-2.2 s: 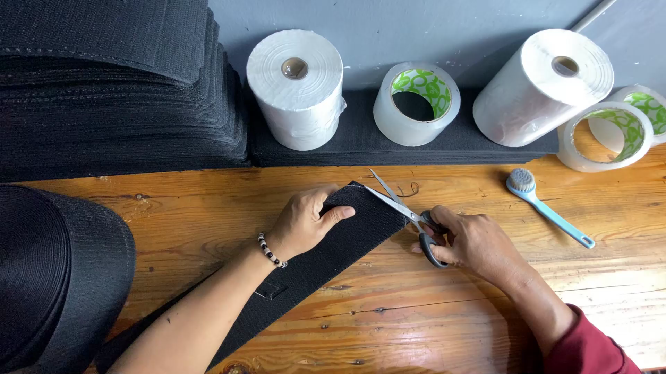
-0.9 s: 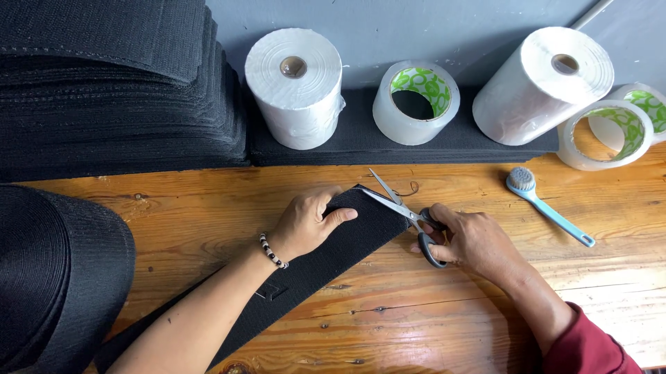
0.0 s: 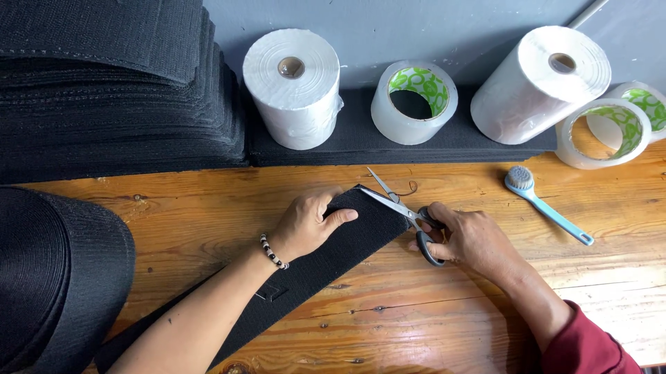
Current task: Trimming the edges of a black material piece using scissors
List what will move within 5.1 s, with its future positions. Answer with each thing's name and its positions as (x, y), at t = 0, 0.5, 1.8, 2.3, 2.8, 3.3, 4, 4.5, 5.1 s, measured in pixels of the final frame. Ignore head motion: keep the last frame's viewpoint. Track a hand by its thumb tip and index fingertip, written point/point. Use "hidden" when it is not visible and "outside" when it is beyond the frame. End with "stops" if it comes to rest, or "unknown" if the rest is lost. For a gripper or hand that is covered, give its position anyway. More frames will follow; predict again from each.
black-handled scissors: (412, 216) (412, 215) (422, 202) (413, 214) stops
left hand: (359, 206)/(346, 198) (360, 207)/(350, 198) (359, 202)/(349, 185) (352, 201)/(340, 192) (338, 192)/(324, 188) stops
right hand: (418, 248)/(430, 229) (417, 247)/(429, 229) (417, 230)/(425, 226) (410, 246)/(424, 232) (406, 251)/(424, 233) stops

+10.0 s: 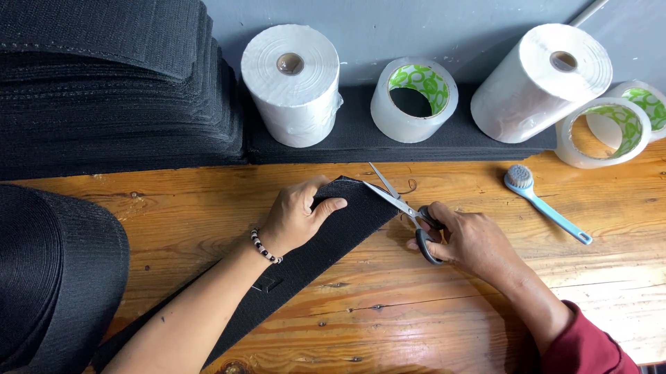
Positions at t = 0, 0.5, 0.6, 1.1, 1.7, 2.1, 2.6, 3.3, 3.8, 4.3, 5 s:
black-handled scissors: (412, 213) (413, 213) (413, 212) (413, 211) (411, 212) (414, 212) (417, 205) (407, 218) (405, 220) (405, 221) (405, 226)
left hand: (343, 197)/(334, 195) (341, 196)/(331, 193) (342, 196)/(333, 194) (343, 197)/(336, 195) (343, 197)/(337, 195) (349, 196)/(337, 193) (341, 192)/(328, 187) stops
right hand: (418, 244)/(430, 229) (418, 244)/(432, 229) (418, 242)/(433, 229) (419, 244)/(433, 229) (418, 243)/(430, 228) (417, 238)/(432, 224) (412, 235)/(424, 230) (403, 256)/(422, 240) (400, 258)/(419, 246) (401, 257)/(421, 247) (412, 258)/(398, 264)

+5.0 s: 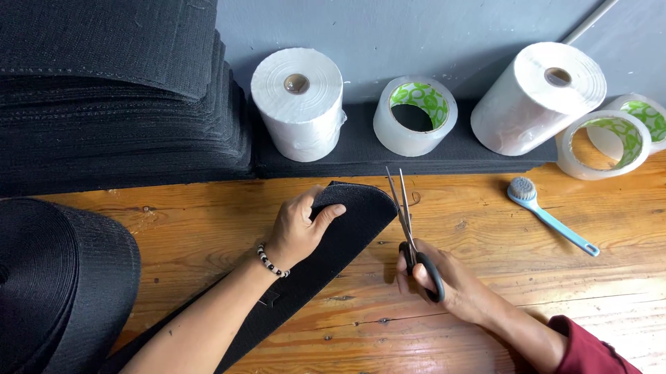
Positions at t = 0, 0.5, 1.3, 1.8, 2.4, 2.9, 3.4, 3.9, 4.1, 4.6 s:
right hand: (415, 269)/(403, 275) (400, 266)/(408, 272) (406, 265)/(413, 271) (407, 268)/(417, 267) (406, 268)/(428, 263) (405, 268)/(432, 260) (409, 261)/(428, 262) (408, 269)/(420, 267) (404, 273)/(415, 270) (403, 272)/(415, 269)

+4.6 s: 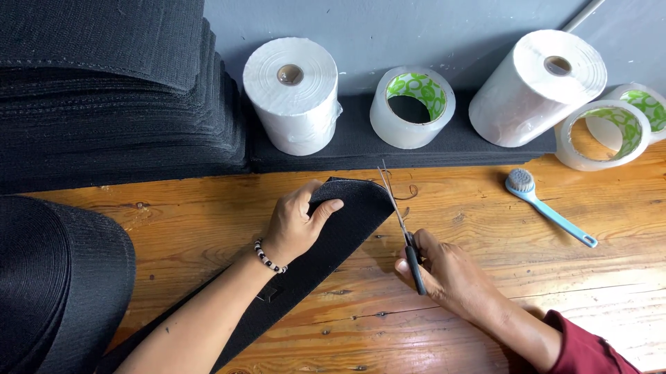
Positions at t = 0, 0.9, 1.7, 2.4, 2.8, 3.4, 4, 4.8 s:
right hand: (401, 265)/(413, 262) (397, 264)/(420, 255) (395, 263)/(421, 256) (396, 262)/(421, 254) stops

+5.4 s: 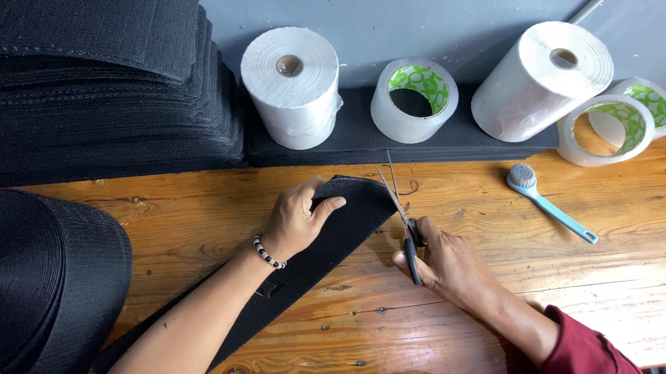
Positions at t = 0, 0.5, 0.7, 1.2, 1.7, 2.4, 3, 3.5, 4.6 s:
black-handled scissors: (406, 221) (407, 221) (407, 222) (407, 221) (408, 221) (431, 198) (418, 211) (415, 218) (436, 216)
long black fabric strip: (297, 269) (296, 269) (295, 270) (295, 270) (296, 270) (297, 270) (318, 294) (328, 298) (328, 302)
left hand: (342, 200)/(328, 191) (340, 200)/(328, 188) (339, 200)/(328, 189) (340, 201)/(328, 186) (341, 200)/(331, 189) (344, 197)/(333, 192) (383, 233)/(371, 226) (385, 230)/(368, 239) (384, 233)/(370, 237)
right hand: (398, 256)/(419, 241) (400, 258)/(423, 244) (400, 258)/(423, 245) (401, 260)/(424, 245) (401, 259)/(427, 245) (422, 230)/(431, 228) (415, 237)/(426, 237) (417, 242)/(428, 238) (435, 248)/(447, 239)

